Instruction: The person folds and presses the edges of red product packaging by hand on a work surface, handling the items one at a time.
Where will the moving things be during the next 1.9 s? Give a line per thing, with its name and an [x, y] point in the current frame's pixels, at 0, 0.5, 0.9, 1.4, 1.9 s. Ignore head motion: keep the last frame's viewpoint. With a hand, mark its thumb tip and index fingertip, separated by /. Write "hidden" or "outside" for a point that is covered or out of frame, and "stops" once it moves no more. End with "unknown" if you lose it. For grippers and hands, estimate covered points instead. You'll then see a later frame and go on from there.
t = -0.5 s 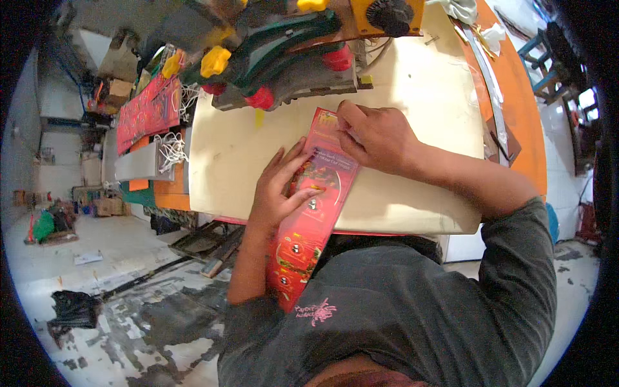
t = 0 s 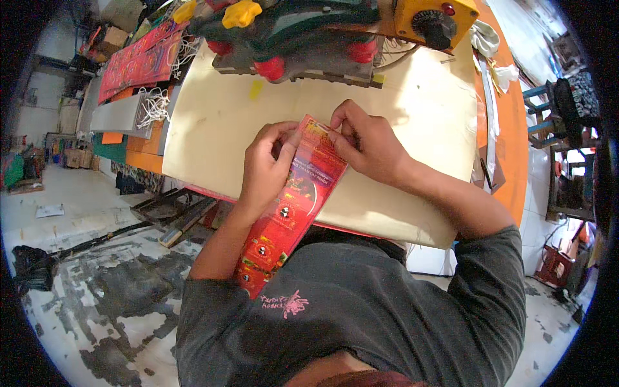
long red printed package: [286, 205] [278, 193] [242, 183] stops
left hand: [300, 140]/[293, 123] [284, 133]/[280, 125] [279, 121]/[278, 113] stops
right hand: [337, 137]/[341, 124] [341, 124]/[344, 121] [334, 147]/[336, 139] [344, 148]/[342, 144] [344, 150]/[342, 146]

